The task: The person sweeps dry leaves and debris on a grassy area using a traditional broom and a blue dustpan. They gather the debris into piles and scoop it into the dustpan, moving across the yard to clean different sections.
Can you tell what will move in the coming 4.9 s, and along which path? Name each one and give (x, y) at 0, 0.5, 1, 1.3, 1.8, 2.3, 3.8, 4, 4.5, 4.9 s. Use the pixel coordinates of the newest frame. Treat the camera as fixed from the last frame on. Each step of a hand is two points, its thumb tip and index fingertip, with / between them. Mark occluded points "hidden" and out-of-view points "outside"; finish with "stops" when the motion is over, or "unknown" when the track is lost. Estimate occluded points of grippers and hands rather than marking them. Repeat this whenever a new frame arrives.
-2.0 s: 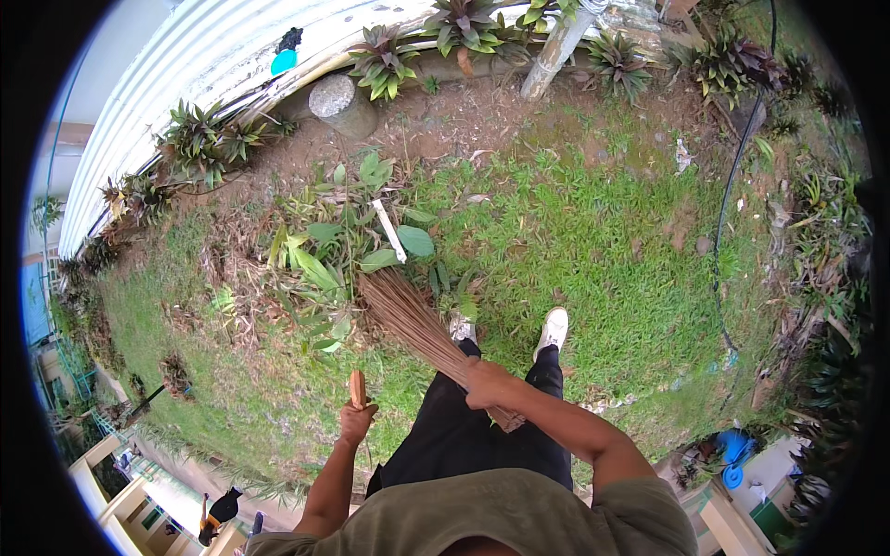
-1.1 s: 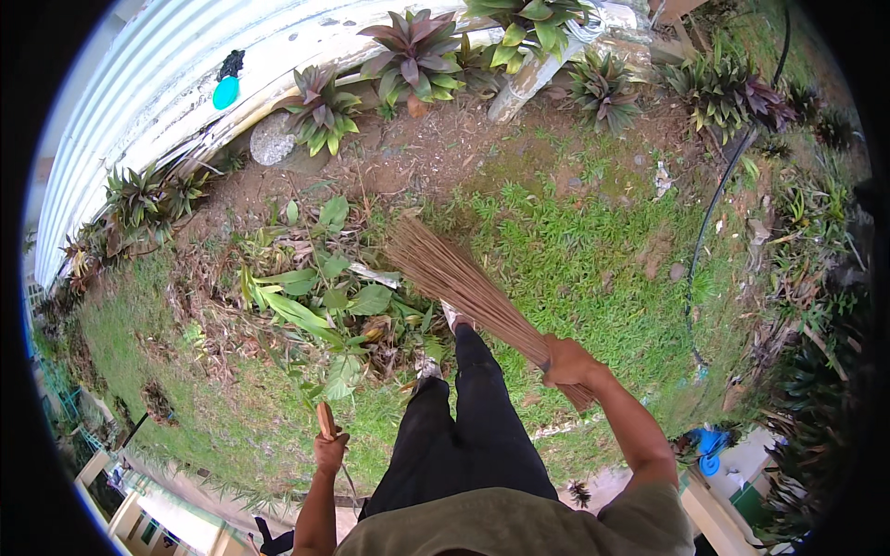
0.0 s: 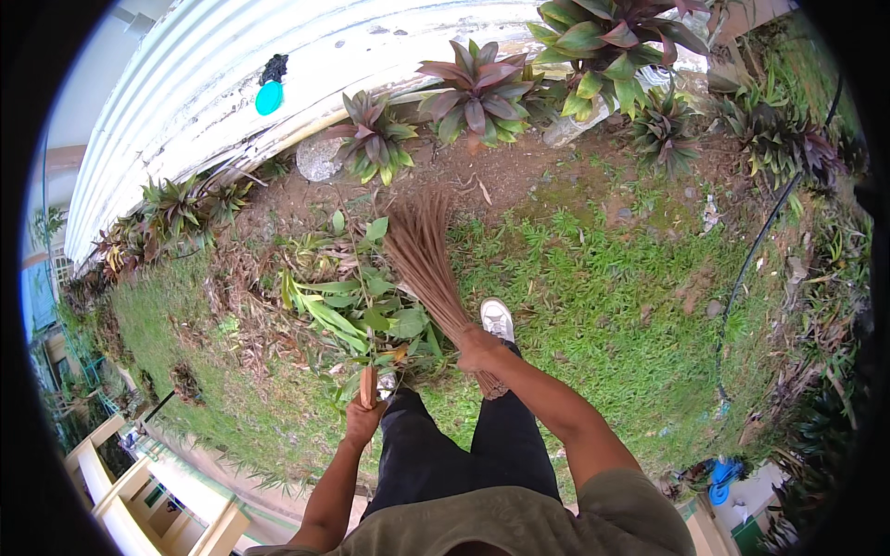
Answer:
brown stick broom: (442, 295) (443, 303) (278, 417) (314, 434) (499, 424) (562, 490) (400, 502) (448, 493) (378, 476) (360, 440)
machete with wooden handle: (367, 396) (298, 413) (254, 433) (256, 428) (301, 444) (331, 458) (267, 472) (275, 470) (271, 458) (290, 462)
bunch of green and dry leaves: (348, 299) (348, 299) (260, 335) (283, 349) stops
left hand: (385, 402)/(378, 395) (310, 417)/(306, 410) (265, 437)/(260, 432) (265, 424)/(261, 418) (313, 446)/(308, 440) (344, 460)/(340, 455) (272, 467)/(270, 463) (283, 470)/(281, 465) (282, 461)/(278, 455) (301, 468)/(297, 461)
right hand: (468, 359)/(473, 336) (445, 365)/(461, 339) (301, 453)/(305, 436) (349, 489)/(357, 459) (474, 467)/(494, 449) (528, 535)/(547, 521) (405, 554)/(419, 530) (426, 521)/(441, 508) (397, 543)/(412, 517) (357, 478)/(373, 460)

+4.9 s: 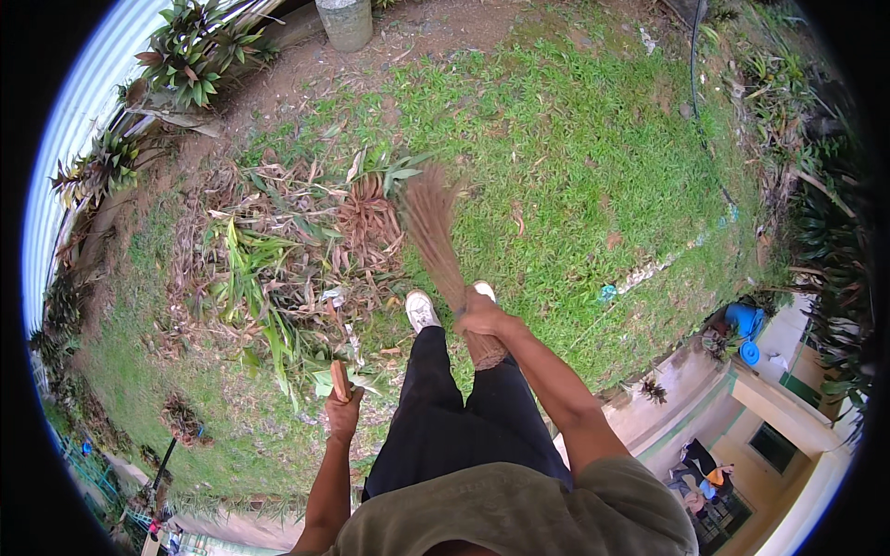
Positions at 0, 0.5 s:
brown stick broom: (448, 267) (405, 264)
machete with wooden handle: (342, 389) (394, 380)
left hand: (362, 391)/(352, 384) (429, 378)/(390, 348)
right hand: (463, 331)/(472, 299) (399, 335)/(421, 301)

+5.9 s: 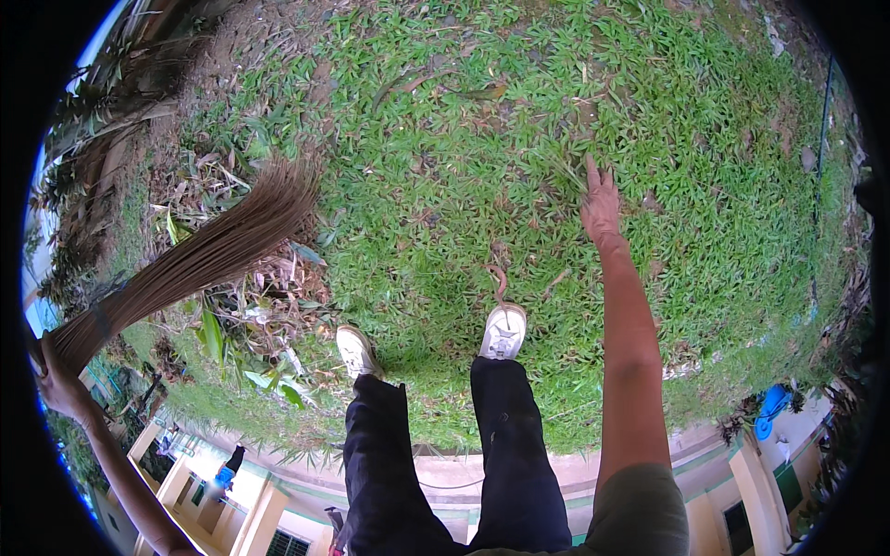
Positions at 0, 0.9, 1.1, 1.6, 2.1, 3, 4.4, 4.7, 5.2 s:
brown stick broom: (188, 267) (64, 279) (63, 268) (167, 319) (222, 249) outside (313, 333) (269, 430) (383, 445)
machete with wooden handle: hidden (40, 294) (46, 322) hidden outside stops
right hand: (587, 188)/(590, 162) (197, 351)/(207, 314) (95, 296)/(90, 318) (177, 380)/(181, 381) (207, 366)/(227, 375) (392, 28)/(476, 1) (311, 430)/(344, 393) outside/(361, 527) (381, 495)/(401, 475)

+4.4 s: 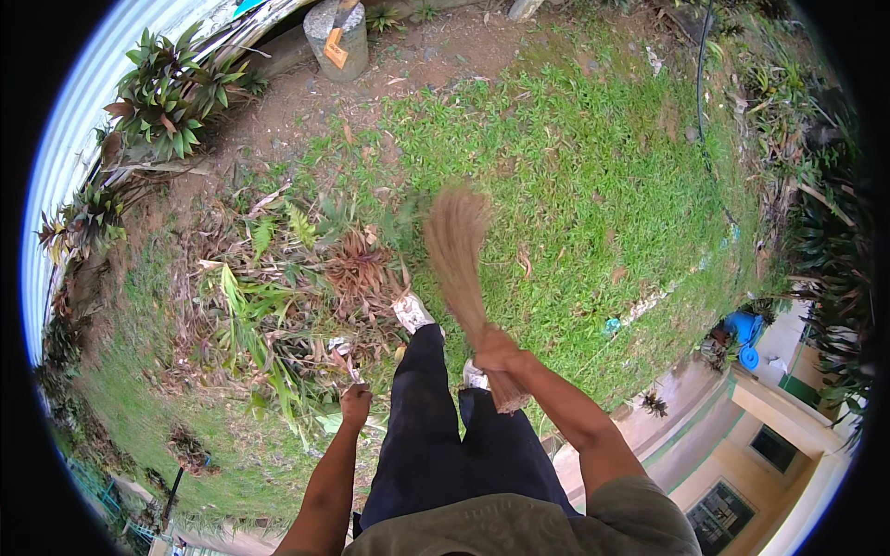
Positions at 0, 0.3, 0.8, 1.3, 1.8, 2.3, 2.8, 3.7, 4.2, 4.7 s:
brown stick broom: (466, 295) (463, 363) (508, 380) (608, 399) (523, 395) (502, 377) (499, 377) (566, 347) (513, 290) (316, 473)
bunch of green and dry leaves: (278, 313) (278, 313) (278, 313) (278, 313) (278, 313) (278, 313) (278, 313) (278, 313) (278, 313) (262, 347)
left hand: (367, 395)/(366, 388) (365, 392)/(364, 387) (388, 414)/(387, 407) (405, 383)/(396, 372) (491, 262)/(475, 242) (500, 231)/(497, 232) (536, 273)/(540, 272) (254, 462)/(245, 452) (423, 528)/(419, 524) (342, 503)/(342, 498)
right hand: (480, 363)/(490, 332) (548, 447)/(543, 409) (515, 430)/(520, 409) (600, 463)/(611, 439) (521, 463)/(520, 445) (497, 457)/(504, 452) (495, 460)/(499, 451) (547, 390)/(555, 372) (497, 337)/(511, 306) (374, 506)/(347, 472)

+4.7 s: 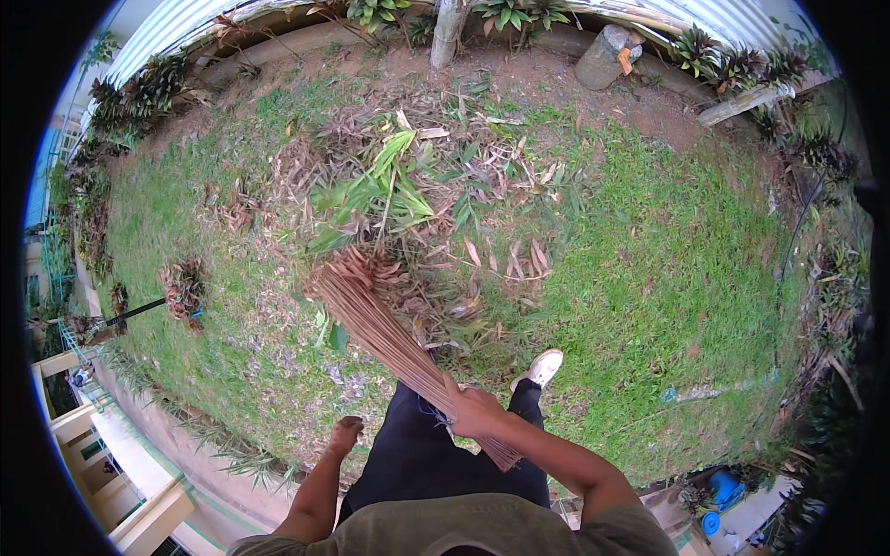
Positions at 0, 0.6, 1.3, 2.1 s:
brown stick broom: (406, 359) (624, 320) (514, 206) (377, 218)
bunch of green and dry leaves: (389, 222) (370, 231) (364, 186) (353, 218)
left hand: (353, 432)/(353, 428) (316, 401)/(318, 402) (315, 348)/(313, 344) (282, 175)/(267, 163)
right hand: (457, 429)/(447, 375) (621, 376)/(628, 355) (619, 291)/(600, 227) (357, 249)/(382, 233)

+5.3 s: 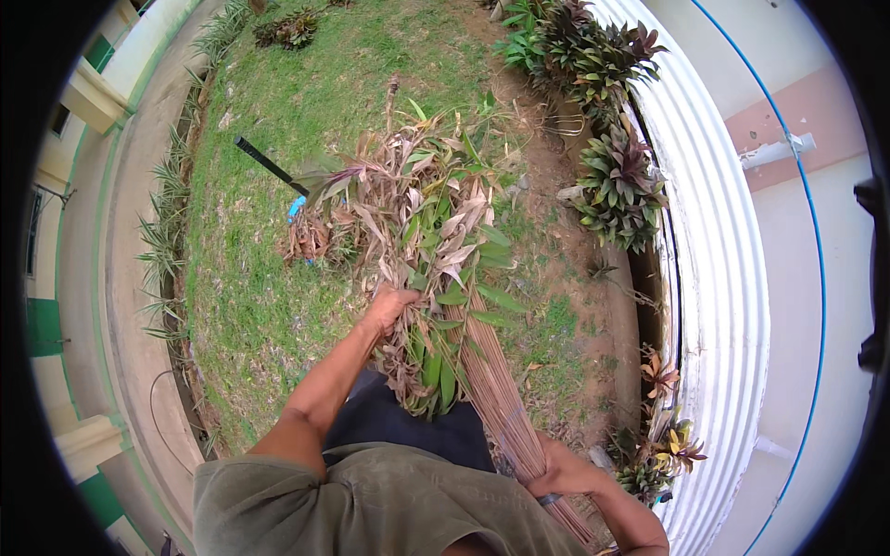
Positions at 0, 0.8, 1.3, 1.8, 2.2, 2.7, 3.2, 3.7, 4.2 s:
brown stick broom: (501, 410) (466, 68) outside outside outside outside outside outside outside
bunch of green and dry leaves: (424, 250) (413, 85) (388, 0) outside outside outside outside outside outside
left hand: (415, 300)/(418, 293) (398, 60)/(398, 67) outside outside outside outside outside outside outside
right hand: (521, 491)/(508, 438) (483, 76)/(473, 79) outside outside outside outside outside outside outside

